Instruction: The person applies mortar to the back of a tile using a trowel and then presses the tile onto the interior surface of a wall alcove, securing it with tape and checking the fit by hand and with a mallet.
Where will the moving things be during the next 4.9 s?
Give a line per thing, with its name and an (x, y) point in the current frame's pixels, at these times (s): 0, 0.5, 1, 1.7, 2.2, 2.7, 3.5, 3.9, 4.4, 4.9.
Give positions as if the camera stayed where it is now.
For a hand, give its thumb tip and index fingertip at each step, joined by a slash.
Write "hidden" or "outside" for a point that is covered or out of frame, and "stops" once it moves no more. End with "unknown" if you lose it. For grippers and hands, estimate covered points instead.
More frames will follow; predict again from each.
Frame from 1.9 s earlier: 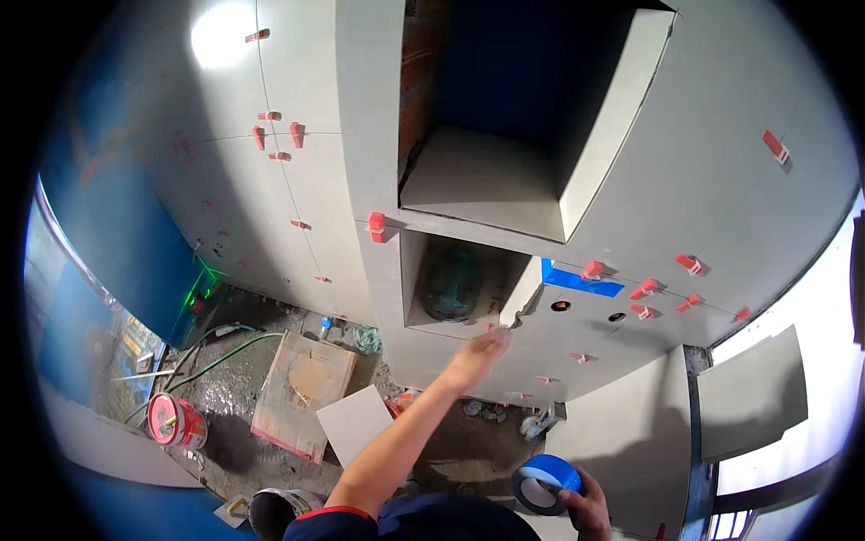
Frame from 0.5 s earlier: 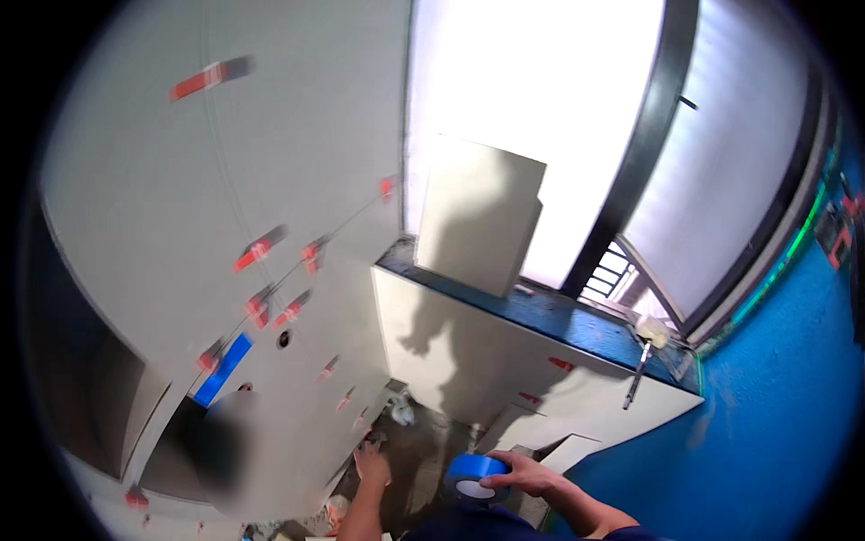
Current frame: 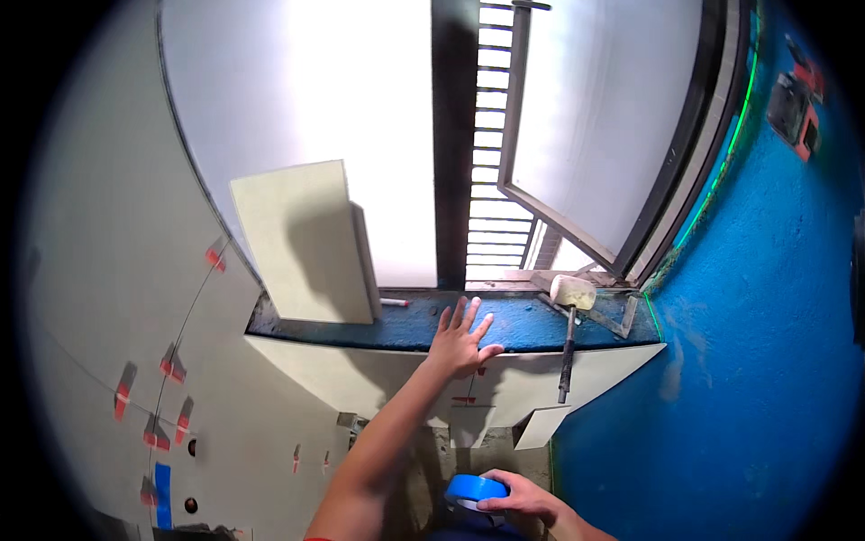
roll of blue tape: (476, 495) (486, 457) (347, 520) outside outside outside outside hidden hidden hidden
left hand: (498, 350)/(484, 316) (428, 378)/(428, 368) outside/(314, 532) outside outside outside unknown
right hand: (479, 506)/(476, 486) (505, 469)/(490, 447) (378, 533)/(345, 506) outside outside outside outside unknown

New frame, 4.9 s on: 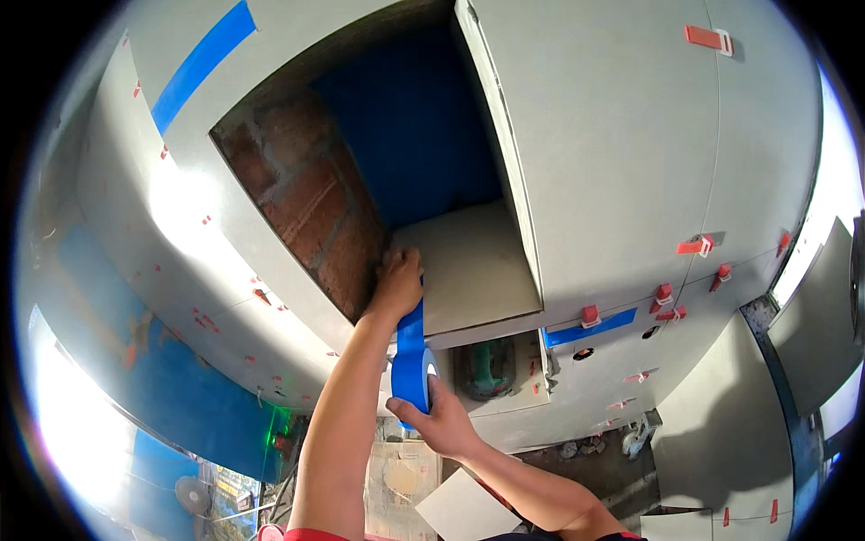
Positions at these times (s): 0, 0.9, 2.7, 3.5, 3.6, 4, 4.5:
strip of blue tape: (411, 325) (412, 343) (413, 346) (412, 347) (421, 340) (410, 314) (408, 302)
left hand: (415, 272)/(414, 262) (452, 274)/(423, 256) (431, 266)/(411, 252) (430, 273)/(410, 255) (425, 271)/(412, 258) (421, 376)/(412, 332) (415, 351)/(411, 317)
right hand: (393, 405)/(410, 393) (399, 399)/(419, 399) (428, 351)/(434, 337) (433, 336)/(433, 320) (435, 333)/(435, 321) (434, 337)/(433, 324) (429, 350)/(430, 332)

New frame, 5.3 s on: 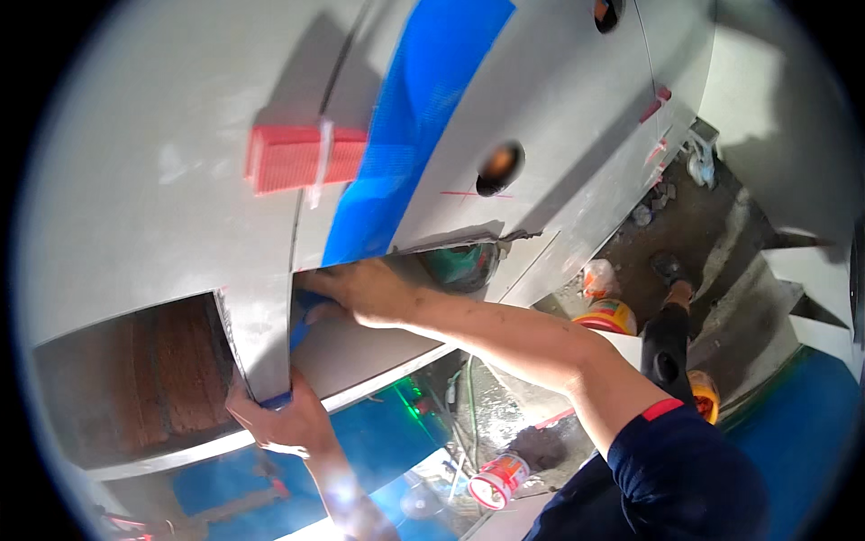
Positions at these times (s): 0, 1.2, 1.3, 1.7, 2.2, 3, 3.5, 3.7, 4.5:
roll of blue tape: (305, 314) hidden hidden hidden hidden (484, 314) (682, 332) (684, 351) (762, 331)
strip of blue tape: (277, 400) (257, 369) (257, 369) (257, 369) (257, 369) (299, 324) (248, 382) (256, 375) (272, 393)
left hand: (278, 369)/(243, 373) (367, 301)/(350, 291) (369, 295)/(350, 285) (373, 282)/(359, 273) (363, 284)/(355, 277) (355, 251)/(348, 239) (322, 314)/(293, 298) (304, 301)/(278, 286) (359, 313)/(343, 262)
right hand: (311, 320)/(301, 280) (337, 299)/(333, 287) (341, 295)/(337, 283) (346, 283)/(343, 271) (355, 265)/(354, 254) (488, 294)/(493, 292) (702, 316)/(697, 303) (703, 332)/(697, 313) (751, 295)/(748, 283)

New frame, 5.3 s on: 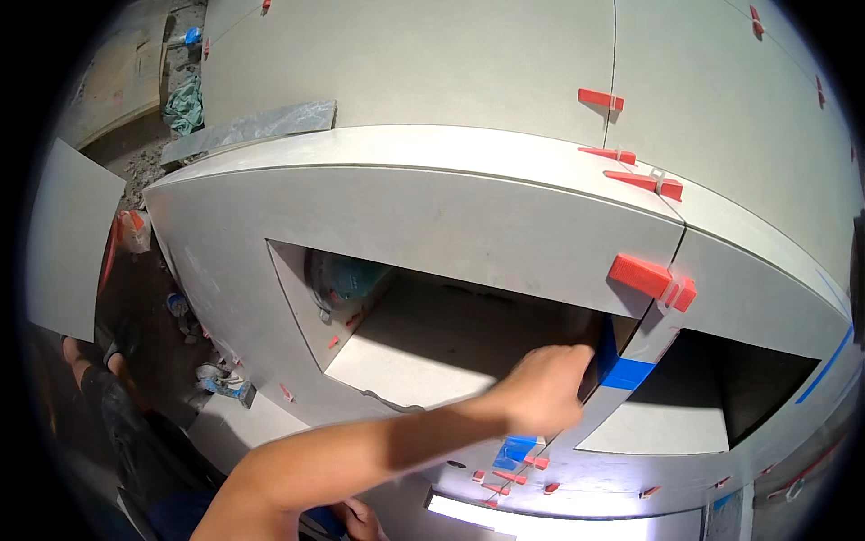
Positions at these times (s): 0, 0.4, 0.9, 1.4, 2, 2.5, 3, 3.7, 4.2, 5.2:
roll of blue tape: (324, 521) (317, 523) (316, 529) (310, 523) (286, 490) (283, 516) (242, 528) outside outside outside
left hand: (559, 404)/(577, 371) (552, 384)/(558, 369) (646, 375)/(588, 362) (528, 389)/(529, 380) (485, 524)/(517, 498) (338, 472)/(346, 468) (257, 433)/(254, 426) (173, 432)/(172, 410) (224, 428)/(226, 420) (241, 495)/(234, 480)
right hand: (331, 500)/(324, 501) (325, 501)/(319, 502) (318, 503)/(311, 501) (315, 505)/(304, 499) (300, 510)/(297, 495) (273, 511)/(275, 489) (239, 534)/(242, 501) outside outside outside

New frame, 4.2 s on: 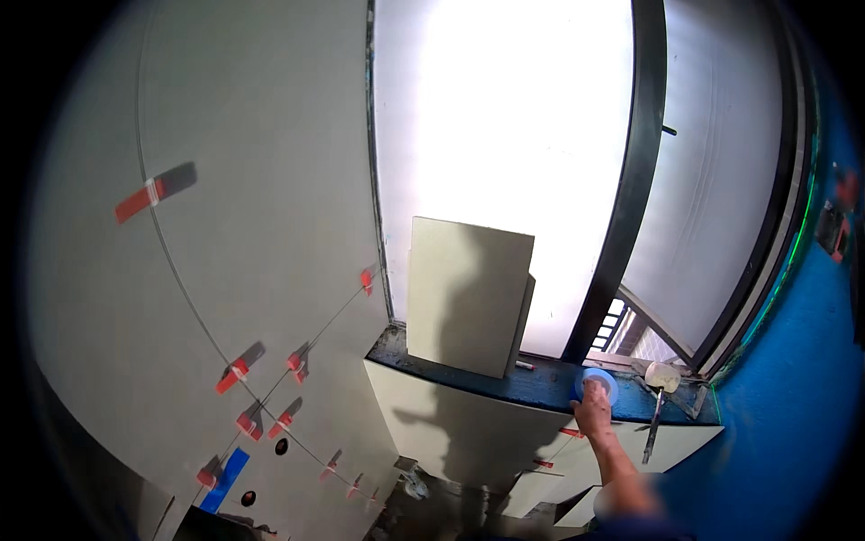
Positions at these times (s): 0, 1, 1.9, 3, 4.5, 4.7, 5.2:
larger grey tile: (466, 298) (469, 297) (574, 270) (621, 260) (523, 306) stops
grey tile with ridged back: (524, 314) hidden (451, 294) (485, 322) (432, 514) outside outside
left hand: outside outside (444, 334)/(442, 310) (440, 317)/(443, 311) outside outside unknown
right hand: (575, 401)/(588, 380) (512, 272)/(523, 274) (660, 282)/(657, 270) (678, 271)/(676, 270) (579, 313)/(582, 307) (492, 419)/(479, 420) (390, 522)/(354, 520)

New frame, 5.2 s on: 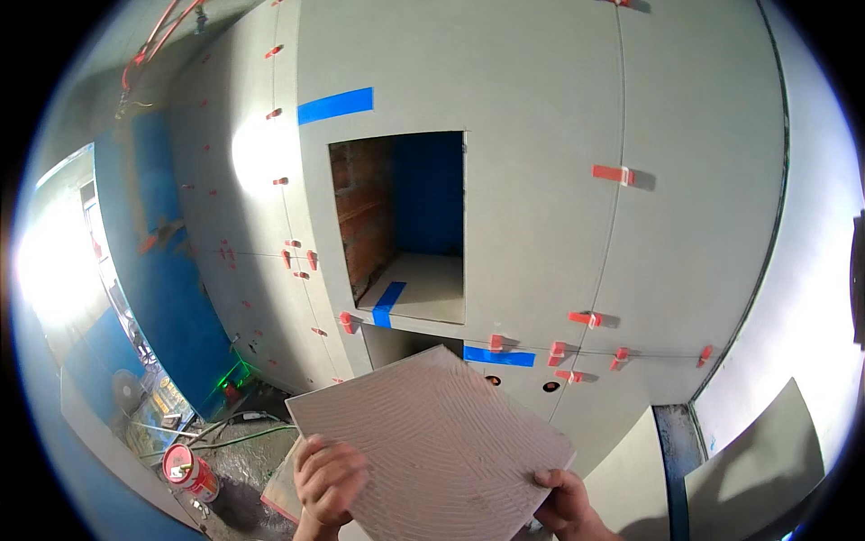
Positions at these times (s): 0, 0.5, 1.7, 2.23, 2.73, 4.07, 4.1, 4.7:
grey tile with ridged back: (432, 453) (435, 369) (432, 221) (445, 199) (435, 181) (426, 142) stops
left hand: (369, 476)/(363, 464) (362, 421)/(367, 397) (391, 267)/(400, 250) (403, 234)/(409, 220) (395, 198)/(406, 185) (386, 144)/(404, 130) (386, 144)/(404, 129) (375, 140)/(397, 126)
right hand: (542, 473)/(524, 453) (499, 412)/(489, 382) (435, 179)/(437, 175) (442, 156)/(448, 155) (437, 146)/(448, 145) (424, 140)/(450, 118) (424, 140)/(450, 118) (436, 144)/(457, 127)

